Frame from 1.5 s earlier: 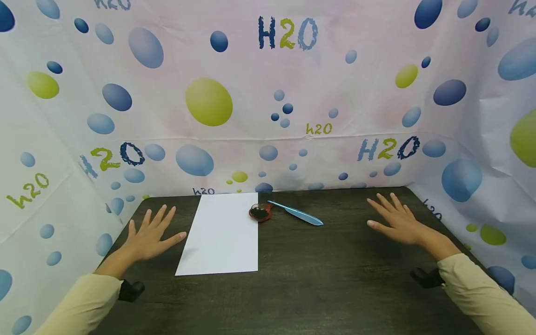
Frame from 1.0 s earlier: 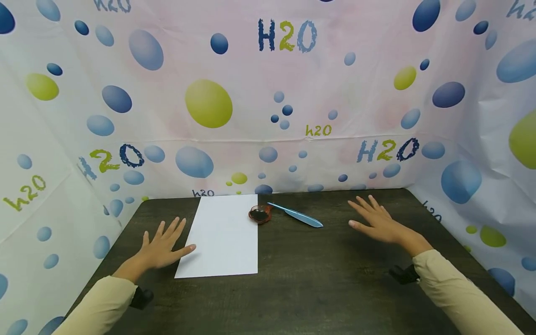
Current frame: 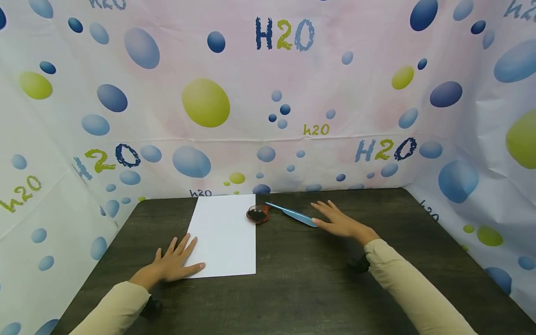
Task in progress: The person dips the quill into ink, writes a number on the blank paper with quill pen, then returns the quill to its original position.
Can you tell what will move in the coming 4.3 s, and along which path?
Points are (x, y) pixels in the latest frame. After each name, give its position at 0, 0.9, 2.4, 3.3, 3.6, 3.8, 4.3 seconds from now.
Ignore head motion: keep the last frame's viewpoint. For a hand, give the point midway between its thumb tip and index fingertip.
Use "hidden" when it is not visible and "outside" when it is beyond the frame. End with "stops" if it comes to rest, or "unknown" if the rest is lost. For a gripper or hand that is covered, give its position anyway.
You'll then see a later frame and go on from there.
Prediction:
right hand: (313, 213) (286, 207) (281, 209) (279, 209) (280, 207) (280, 205) (279, 200)

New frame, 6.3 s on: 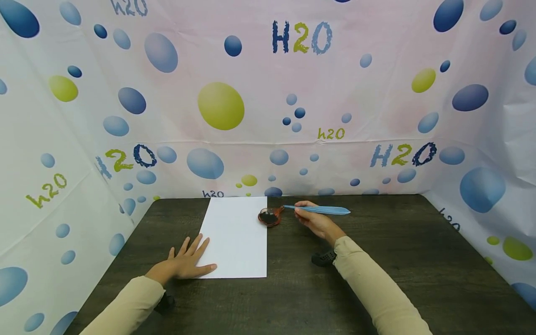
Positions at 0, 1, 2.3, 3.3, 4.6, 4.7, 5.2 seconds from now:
light blue feather quill pen: (317, 209) (309, 207) (290, 205) (289, 204) (287, 205) stops
right hand: (294, 208) (286, 210) (274, 214) (273, 215) (273, 214) (273, 214) (267, 208)

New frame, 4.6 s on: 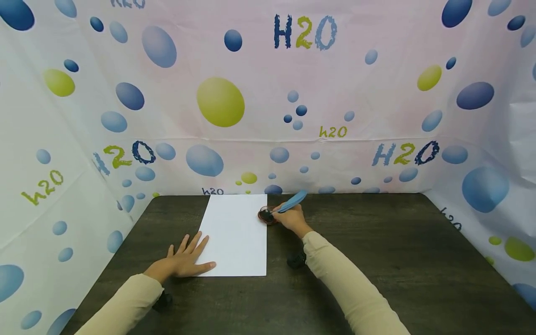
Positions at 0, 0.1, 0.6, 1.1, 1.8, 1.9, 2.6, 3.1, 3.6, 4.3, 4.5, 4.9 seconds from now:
light blue feather quill pen: (287, 204) (287, 205) (285, 202) (275, 205) (264, 209) (264, 209) (259, 211) stops
right hand: (273, 213) (273, 213) (267, 207) (255, 209) (248, 212) (247, 212) (246, 213) (244, 214) (246, 215) (250, 214) stops

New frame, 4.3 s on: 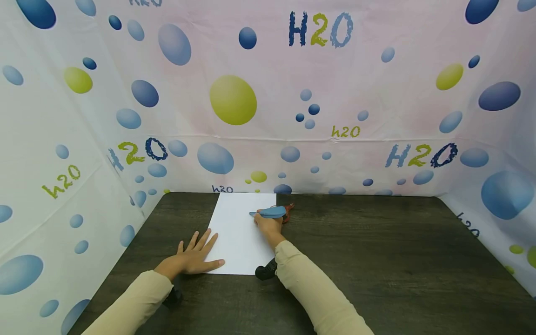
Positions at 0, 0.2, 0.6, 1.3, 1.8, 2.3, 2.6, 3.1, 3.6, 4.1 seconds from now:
right hand: (260, 213) (260, 213) (261, 212) (255, 214) (256, 214) (254, 216) (252, 219) (248, 224) (248, 227) (249, 232)

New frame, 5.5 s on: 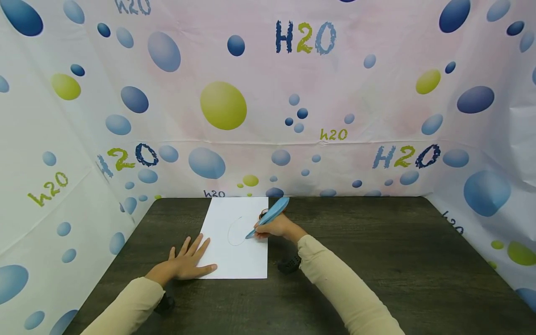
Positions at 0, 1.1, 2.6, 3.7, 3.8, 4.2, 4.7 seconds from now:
light blue feather quill pen: (267, 218) (265, 216) (253, 222) (252, 224) (251, 224) (252, 223) (264, 214)
right hand: (255, 230) (252, 224) (239, 231) (237, 233) (237, 233) (237, 232) (247, 220)

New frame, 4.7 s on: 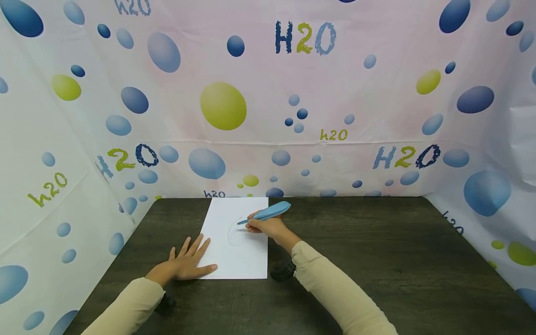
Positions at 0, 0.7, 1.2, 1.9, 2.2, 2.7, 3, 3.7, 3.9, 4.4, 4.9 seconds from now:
light blue feather quill pen: (264, 214) (279, 212) (281, 214) (289, 220) (291, 222) (297, 225) (302, 224) (307, 221) (307, 221) (304, 222) (302, 223)
right hand: (247, 220) (264, 212) (274, 209) (281, 210) (283, 208) (291, 209) (294, 211) (298, 212) (297, 214) stops

